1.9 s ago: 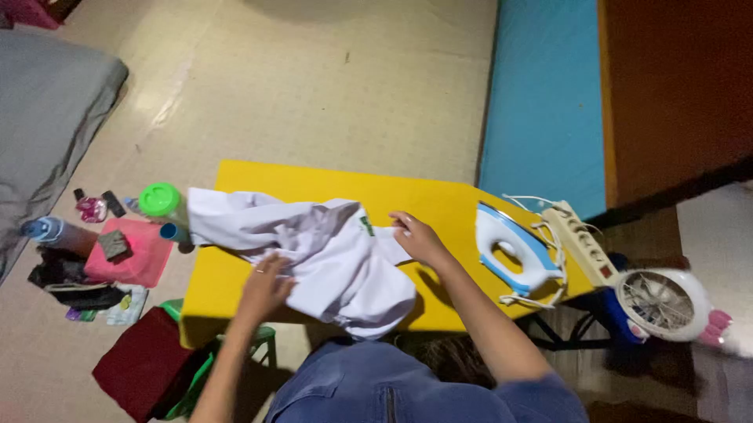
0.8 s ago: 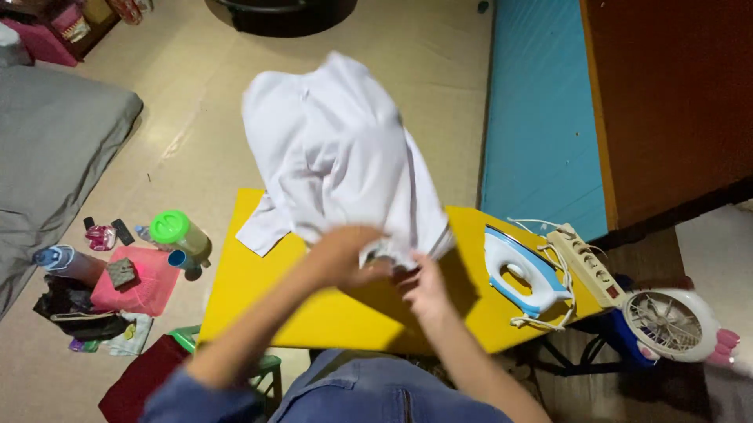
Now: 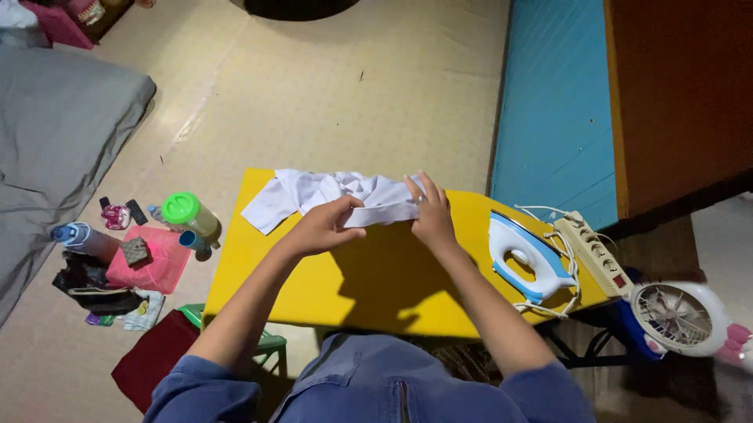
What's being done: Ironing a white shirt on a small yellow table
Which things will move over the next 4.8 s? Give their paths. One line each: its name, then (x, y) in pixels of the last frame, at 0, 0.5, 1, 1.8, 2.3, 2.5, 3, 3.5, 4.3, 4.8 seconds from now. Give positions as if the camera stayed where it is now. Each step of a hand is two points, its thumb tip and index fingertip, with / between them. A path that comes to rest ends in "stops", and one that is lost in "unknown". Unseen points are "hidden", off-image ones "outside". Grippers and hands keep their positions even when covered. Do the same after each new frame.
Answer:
white long-sleeved shirt: (341, 197) (360, 159) outside (390, 225) stops
blue and white iron: (527, 260) (527, 260) (527, 260) (527, 260) (527, 260) (527, 260) (539, 256) (411, 280) (402, 274) (453, 293)
left hand: (358, 229)/(360, 208) (310, 117)/(311, 117) outside (322, 278)/(337, 262) (373, 297)/(381, 270) (383, 304)/(394, 278) (323, 268)/(319, 256) (316, 254)/(309, 258) (315, 265)/(305, 269) (310, 272)/(302, 265)
right hand: (418, 214)/(407, 183) (458, 113)/(455, 107) (627, 4)/outside (450, 285)/(438, 264) (450, 300)/(445, 281) (469, 284)/(471, 272) (511, 267)/(516, 253) (437, 284)/(436, 272) (423, 284)/(424, 270) (441, 291)/(444, 281)

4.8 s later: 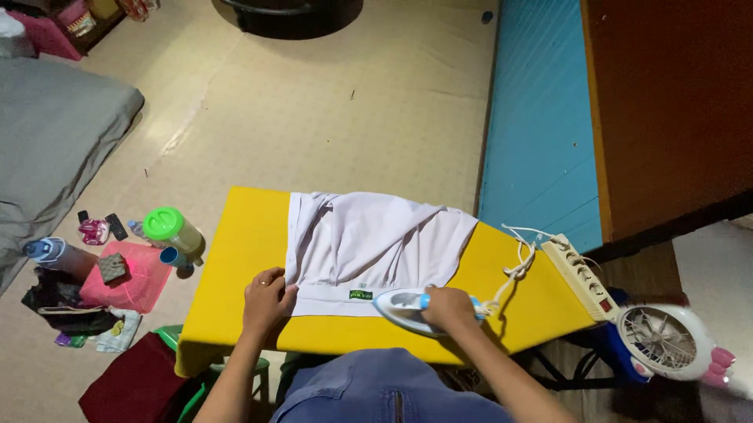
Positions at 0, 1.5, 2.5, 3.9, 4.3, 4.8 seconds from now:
blue and white iron: (424, 310) (398, 300) (326, 290) (326, 294) (299, 302) (392, 311)
left hand: (294, 288)/(286, 281) (288, 281)/(283, 280) (253, 272)/(255, 262) (255, 277)/(248, 259) stops
right hand: (426, 309)/(430, 298) (407, 300)/(411, 292) (344, 290)/(346, 282) (350, 292)/(352, 285) (330, 293)/(330, 286) (414, 310)/(415, 300)

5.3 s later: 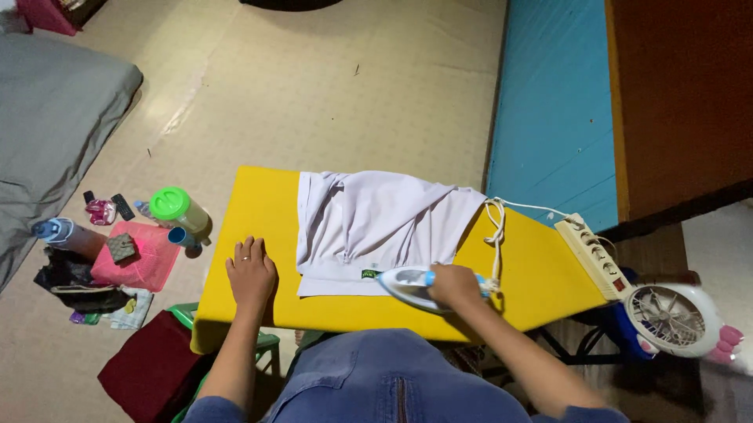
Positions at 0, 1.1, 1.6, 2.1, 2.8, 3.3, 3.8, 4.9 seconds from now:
white long-sleeved shirt: (382, 227) (382, 227) (382, 227) (382, 227) (387, 225) (399, 126) (384, 220) (376, 230)
blue and white iron: (427, 287) (449, 284) (561, 271) (550, 274) (549, 279) (549, 279) (549, 279) (547, 273)
left hand: (265, 255)/(258, 240) (262, 259)/(261, 241) (264, 256)/(263, 239) (298, 259)/(293, 253) (310, 273)/(314, 253) (303, 73)/(306, 67) (317, 280)/(320, 278) (306, 268)/(293, 255)
right hand: (433, 288)/(434, 276) (441, 285)/(443, 277) (539, 278)/(542, 274) (502, 292)/(509, 273) (449, 274)/(452, 257) (496, 89)/(486, 82) (455, 290)/(451, 281) (526, 277)/(541, 260)

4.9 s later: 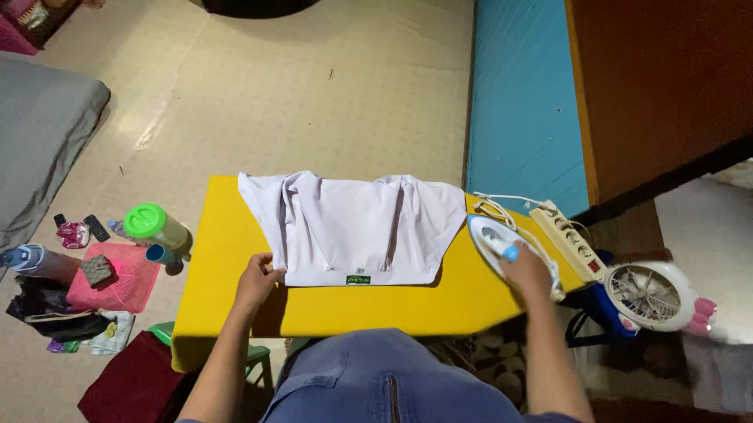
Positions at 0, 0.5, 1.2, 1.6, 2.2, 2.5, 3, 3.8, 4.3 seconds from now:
blue and white iron: (506, 250) (404, 275) (307, 269) (310, 274) (438, 285) (426, 278) (389, 278) (311, 281) (349, 289)
left hand: (284, 270)/(271, 258) (281, 274)/(275, 283) (270, 264)/(269, 276) (271, 267)/(265, 259) (280, 275)/(281, 257) (281, 275)/(282, 258) (277, 274)/(277, 265) (230, 264)/(225, 255) (232, 267)/(233, 257)
right hand: (501, 264)/(515, 246) (419, 286)/(418, 275) (331, 286)/(326, 274) (334, 284)/(333, 274) (453, 289)/(453, 278) (435, 287)/(433, 269) (409, 283)/(406, 270) (334, 282)/(332, 270) (377, 295)/(379, 284)

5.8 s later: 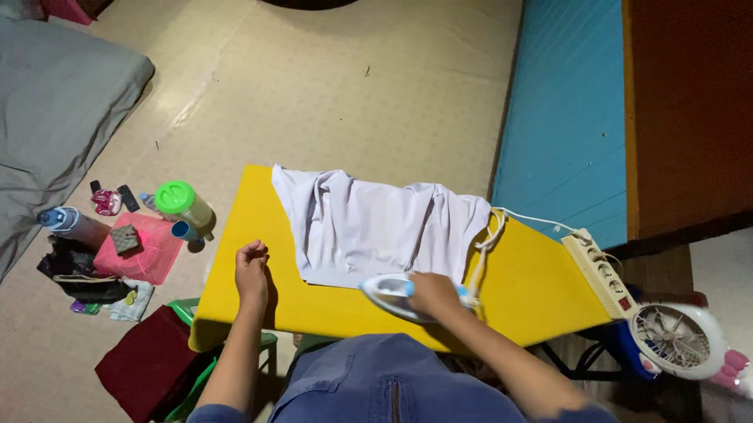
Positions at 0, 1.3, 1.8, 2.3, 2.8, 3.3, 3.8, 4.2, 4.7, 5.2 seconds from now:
white long-sleeved shirt: (379, 229) (379, 229) (379, 229) (379, 229) (387, 226) (373, 210) (356, 204) (342, 229) (351, 207) (341, 230)
blue and white iron: (409, 296) (364, 289) (492, 314) (577, 302) (577, 294) stops
left hand: (262, 257)/(258, 244) (260, 258)/(257, 246) (296, 265)/(298, 257) (396, 296)/(395, 289) (393, 264)/(391, 263) (382, 239)/(380, 238) (256, 269)/(262, 259) (315, 314)/(323, 309) (307, 222)/(317, 216) (273, 251)/(282, 246)
right hand: (414, 300)/(415, 290) (365, 288)/(366, 279) (485, 310)/(486, 297) (528, 312)/(535, 295) (507, 296)/(522, 281) (483, 194)/(478, 186) (385, 142)/(361, 98) (442, 228)/(432, 216) (451, 197)/(453, 193) (472, 247)/(471, 237)

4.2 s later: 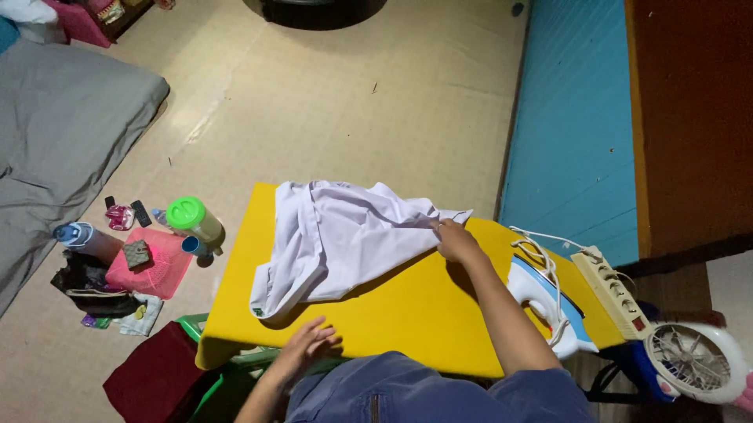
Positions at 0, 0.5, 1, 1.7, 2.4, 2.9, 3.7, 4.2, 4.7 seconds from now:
white long-sleeved shirt: (341, 241) (350, 218) (340, 242) (342, 187) (334, 227) (339, 243) stops
blue and white iron: (549, 308) (549, 308) (549, 308) (549, 308) (549, 308) (549, 308) (557, 303) (486, 323) (489, 318)
left hand: (311, 325)/(321, 320) (306, 233)/(316, 227) (273, 261)/(282, 256) (264, 126)/(282, 121) (254, 243)/(270, 239) (353, 270)/(351, 246) (348, 267)/(344, 242) (337, 272)/(342, 257) (334, 272)/(340, 256)
right hand: (441, 241)/(431, 228) (449, 210)/(451, 205) (470, 260)/(470, 249) (489, 229)/(484, 223) (484, 297)/(502, 284) (446, 306)/(462, 281) (519, 313)/(523, 293) (475, 324)/(475, 306) (478, 314)/(478, 304)

